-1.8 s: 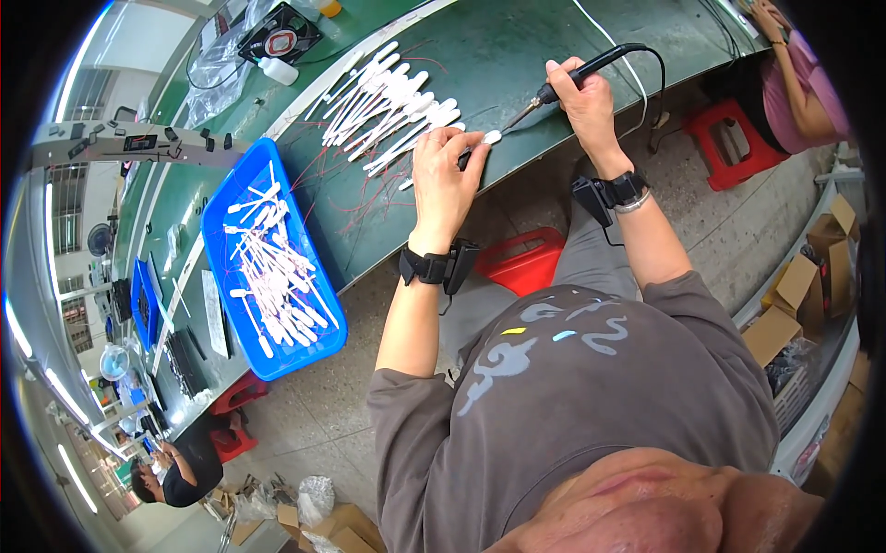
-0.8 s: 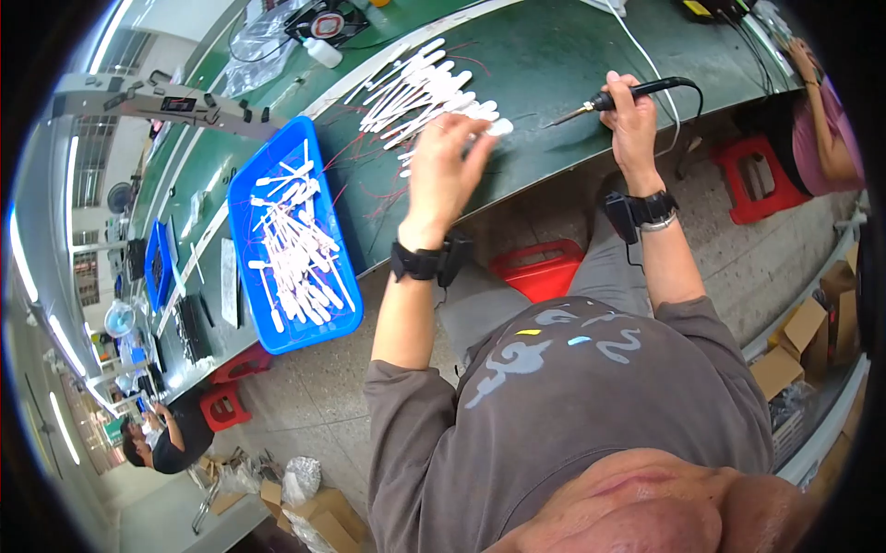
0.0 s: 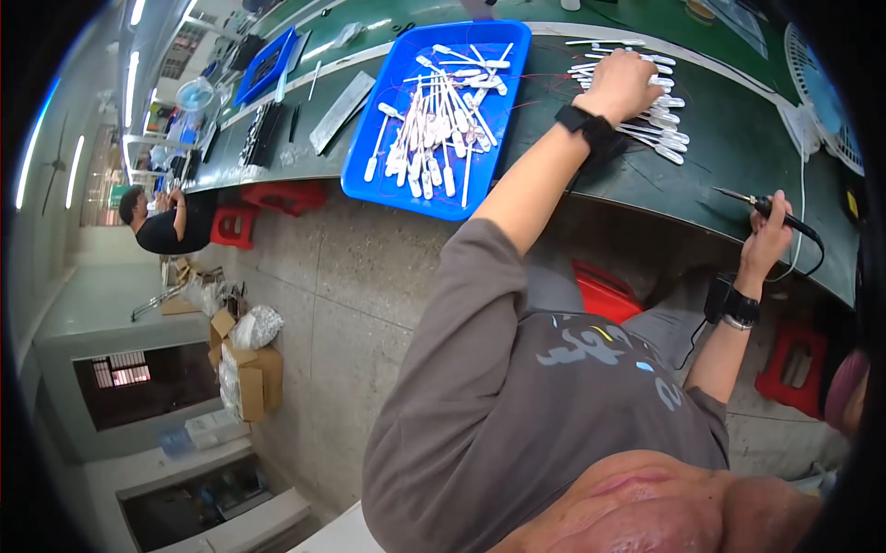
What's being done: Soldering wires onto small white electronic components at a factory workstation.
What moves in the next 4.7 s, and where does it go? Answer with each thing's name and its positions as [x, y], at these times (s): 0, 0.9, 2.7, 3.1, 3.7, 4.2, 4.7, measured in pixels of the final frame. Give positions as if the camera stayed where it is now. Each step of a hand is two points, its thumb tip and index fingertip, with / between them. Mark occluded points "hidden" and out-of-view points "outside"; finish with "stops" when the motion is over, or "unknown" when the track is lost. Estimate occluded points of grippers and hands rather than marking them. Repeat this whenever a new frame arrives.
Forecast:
white stick component with red wires: hidden hidden hidden [407, 135] [313, 54] [630, 106] [658, 170]
left hand: [657, 92]/[651, 78] [441, 176]/[450, 168] [378, 118]/[391, 104] [381, 118]/[394, 108] [305, 44]/[320, 26] [666, 128]/[674, 111] [682, 187]/[689, 176]

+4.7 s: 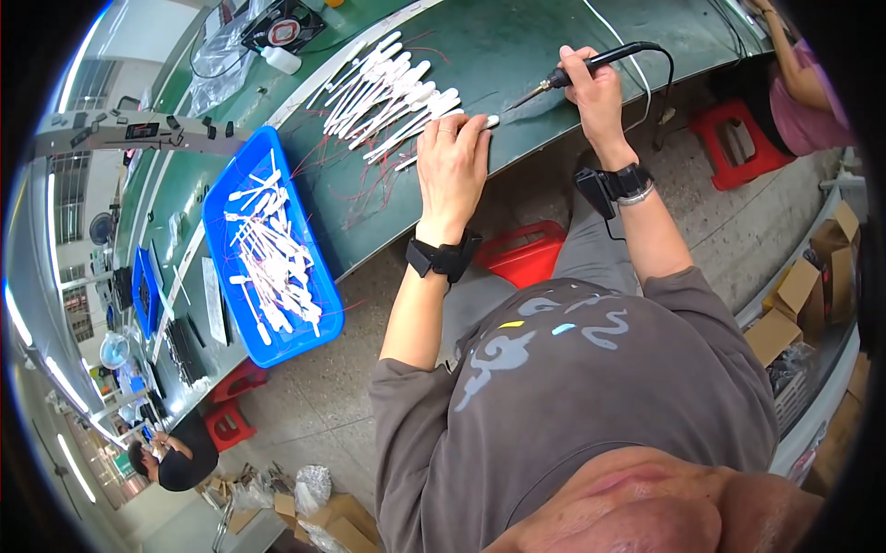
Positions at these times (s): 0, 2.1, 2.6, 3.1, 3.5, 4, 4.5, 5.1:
white stick component with red wires: [451, 142] [454, 145] [450, 145] [396, 96] hidden hidden hidden hidden
white stick component with red wires: hidden hidden hidden hidden hidden [270, 256] [235, 264] [160, 273]
left hand: [484, 135]/[482, 119] [488, 136]/[483, 127] [485, 135]/[479, 125] [426, 87]/[420, 81] [401, 138]/[394, 128] [283, 264]/[274, 262] [232, 275]/[228, 268] [156, 275]/[136, 272]

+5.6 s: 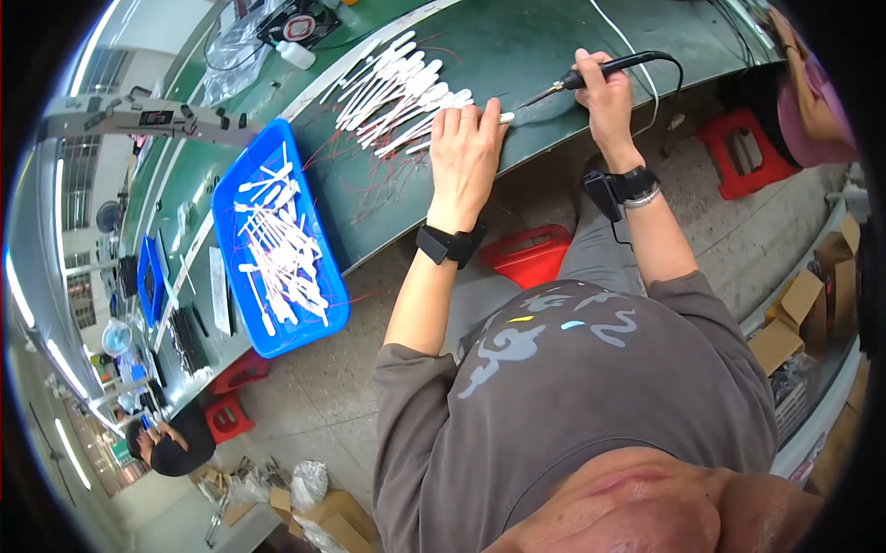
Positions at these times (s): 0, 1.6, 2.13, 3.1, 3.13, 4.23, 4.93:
white stick component with red wires: hidden hidden hidden hidden hidden [292, 260] [221, 249]
left hand: [497, 128]/[496, 104] [500, 136]/[493, 126] [485, 123]/[479, 115] [268, 270]/[266, 265] [264, 283]/[263, 278] [314, 273]/[304, 280] [231, 259]/[231, 262]

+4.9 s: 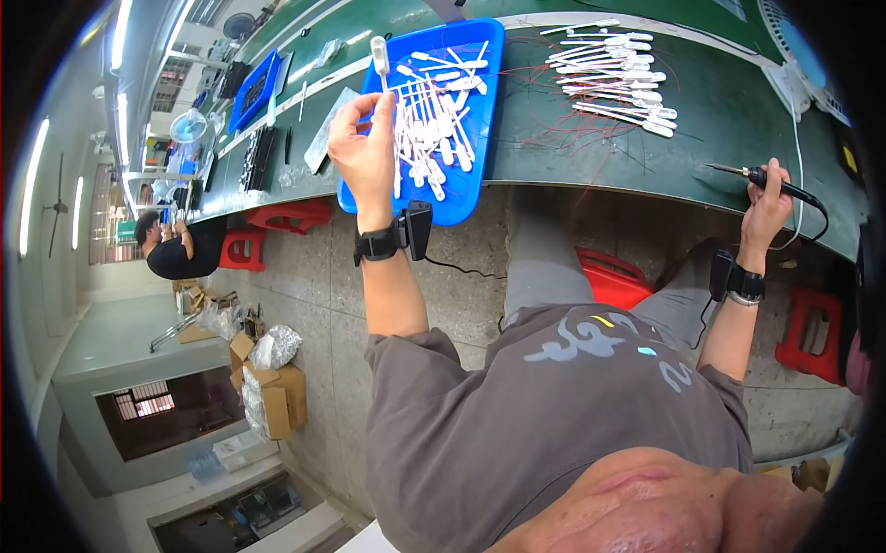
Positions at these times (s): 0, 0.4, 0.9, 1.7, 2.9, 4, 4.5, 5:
white stick component with red wires: [385, 87] [377, 76] [284, 58] [660, 163] [653, 164] [653, 166] [641, 130] [568, 21]
left hand: [390, 101]/[386, 104] [380, 85]/[383, 83] [295, 60]/[298, 53] [655, 165]/[652, 155] [683, 174]/[681, 163] [682, 175]/[680, 163] [672, 142]/[667, 130] [608, 21]/[597, 13]

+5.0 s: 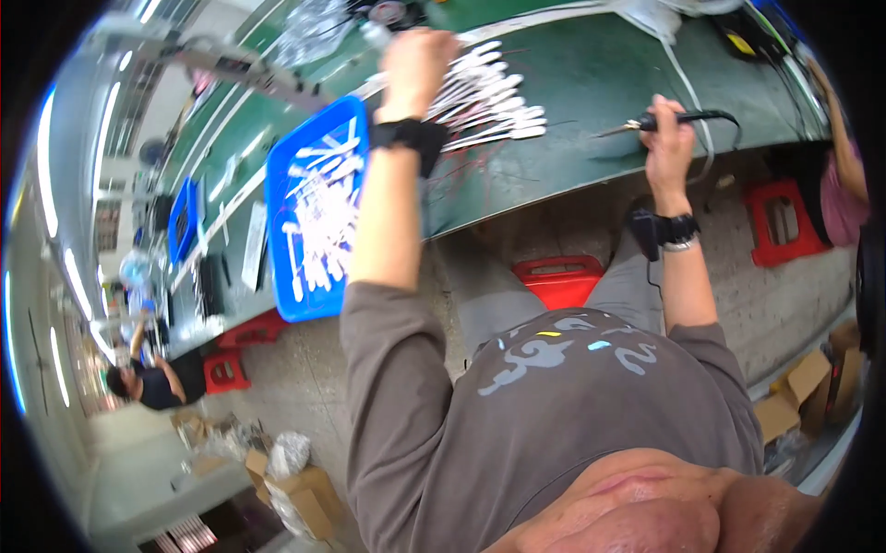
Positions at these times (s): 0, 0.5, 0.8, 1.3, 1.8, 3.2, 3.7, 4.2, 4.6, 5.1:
black soldering iron: [656, 122] [662, 119] [674, 120] [668, 121] [665, 121] hidden [652, 125] [659, 125] [667, 127] [668, 122]
white stick component with red wires: hidden hidden hidden [335, 202] [254, 188] [537, 164] [537, 164] [536, 164] [473, 107] [471, 108]
left hand: [458, 46]/[447, 42] [477, 92]/[465, 88] [322, 205]/[325, 198] [339, 214]/[346, 203] [233, 184]/[237, 170] [571, 163]/[569, 151] [571, 164]/[568, 151] [571, 163]/[569, 152] [515, 97]/[510, 86] [507, 96]/[497, 84]
right hand: [658, 99]/[654, 108] [664, 99]/[659, 111] [678, 100]/[670, 110] [671, 102]/[664, 111] [670, 101]/[662, 110] unknown

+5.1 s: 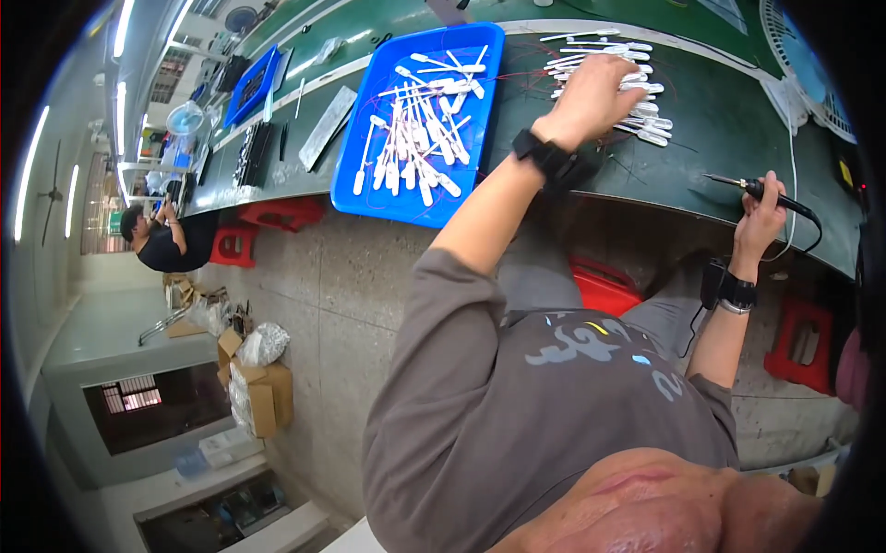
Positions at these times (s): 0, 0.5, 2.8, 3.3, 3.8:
white stick component with red wires: hidden hidden [441, 126] [433, 124] [337, 48]
left hand: [642, 94]/[635, 79] [425, 122]/[423, 115] [442, 134]/[449, 127] [433, 135]/[441, 123] [328, 32]/[337, 21]

